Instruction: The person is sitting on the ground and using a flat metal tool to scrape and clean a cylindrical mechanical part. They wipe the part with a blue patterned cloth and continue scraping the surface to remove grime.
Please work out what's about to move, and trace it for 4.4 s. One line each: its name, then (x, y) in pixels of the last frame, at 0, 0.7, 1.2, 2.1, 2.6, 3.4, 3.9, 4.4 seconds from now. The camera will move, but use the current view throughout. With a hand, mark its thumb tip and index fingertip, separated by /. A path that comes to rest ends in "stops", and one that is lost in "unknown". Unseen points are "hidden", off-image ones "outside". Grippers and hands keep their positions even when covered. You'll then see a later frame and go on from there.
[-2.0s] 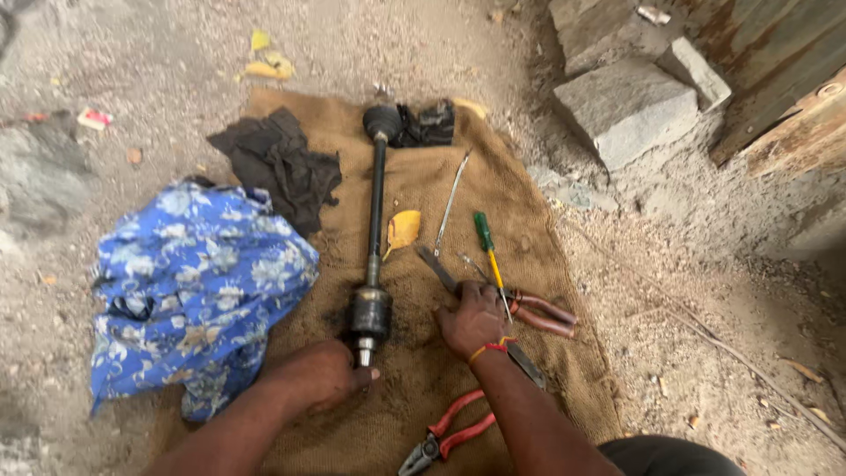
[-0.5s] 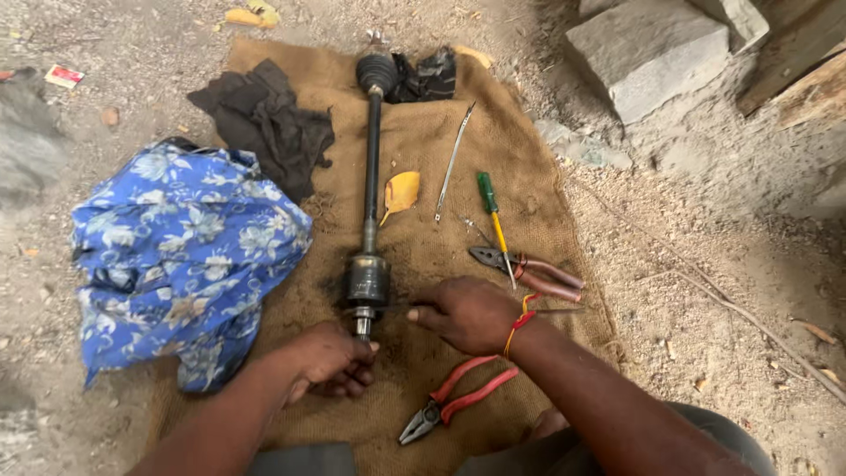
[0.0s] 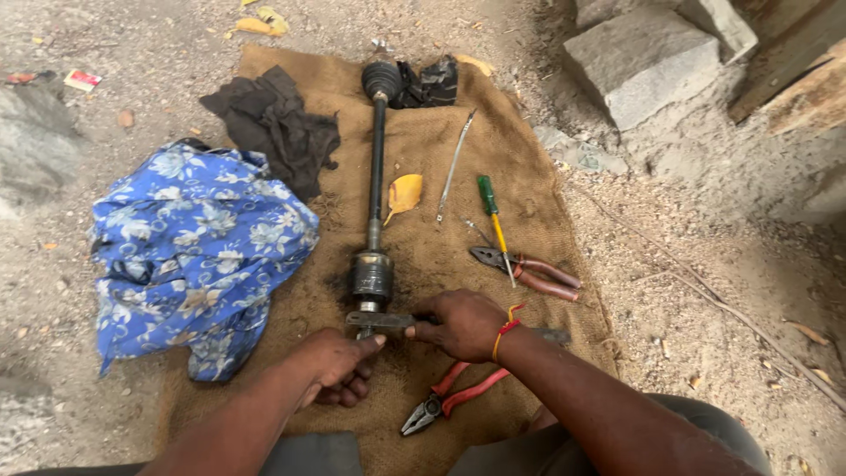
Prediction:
black metal drive axle shaft: (374, 209) (368, 204) (358, 194) (362, 196) (362, 196) (344, 192) (373, 186) (365, 190)
long flat metal file: (457, 328) (454, 326) (493, 298) (469, 310) (455, 325) (502, 299) (506, 285) (501, 292)
left hand: (381, 339)/(364, 375) (388, 333)/(376, 357) (377, 321)/(382, 350) (381, 335)/(372, 357) (389, 340)/(354, 374) (375, 310)/(374, 345) (401, 343)/(356, 360) (393, 281)/(366, 285)
right hand: (409, 333)/(414, 319) (403, 331)/(407, 318) (441, 306)/(453, 302) (416, 312)/(423, 307) (400, 326)/(410, 319) (443, 296)/(463, 311) (438, 277)/(449, 272) (428, 289)/(447, 295)

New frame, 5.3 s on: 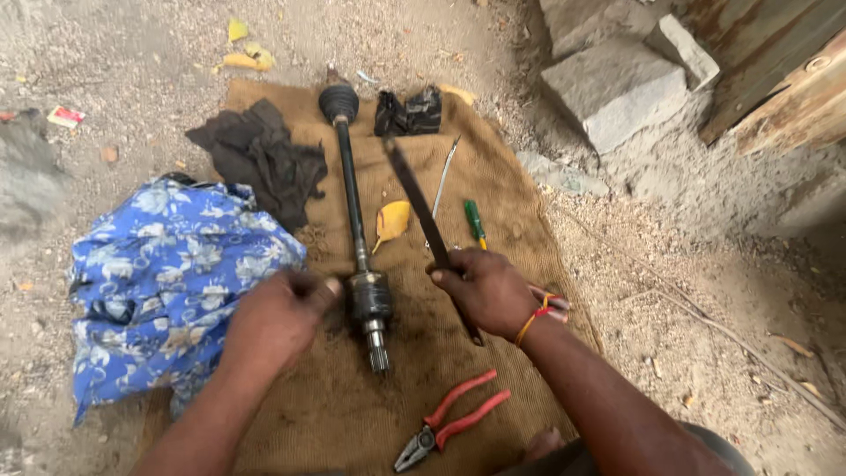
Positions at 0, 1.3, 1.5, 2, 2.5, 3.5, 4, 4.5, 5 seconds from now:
long flat metal file: (434, 242) (469, 236) (469, 223) (477, 227) (483, 247) (491, 240) (438, 263) stops
left hand: (342, 291)/(314, 295) (396, 348)/(365, 368) (391, 346)/(379, 362) (388, 351)/(380, 366) (390, 350)/(379, 366) (386, 348)/(379, 360) (389, 349)/(379, 365) (392, 343)/(388, 367) (259, 295)/(227, 261)
right hand: (440, 277)/(441, 272) (425, 276)/(434, 276) (434, 258)/(439, 259) (413, 256)/(430, 251) (399, 271)/(408, 271) (411, 266)/(414, 270) (430, 295)/(462, 281) (357, 309)/(399, 302) (374, 307)/(404, 280)

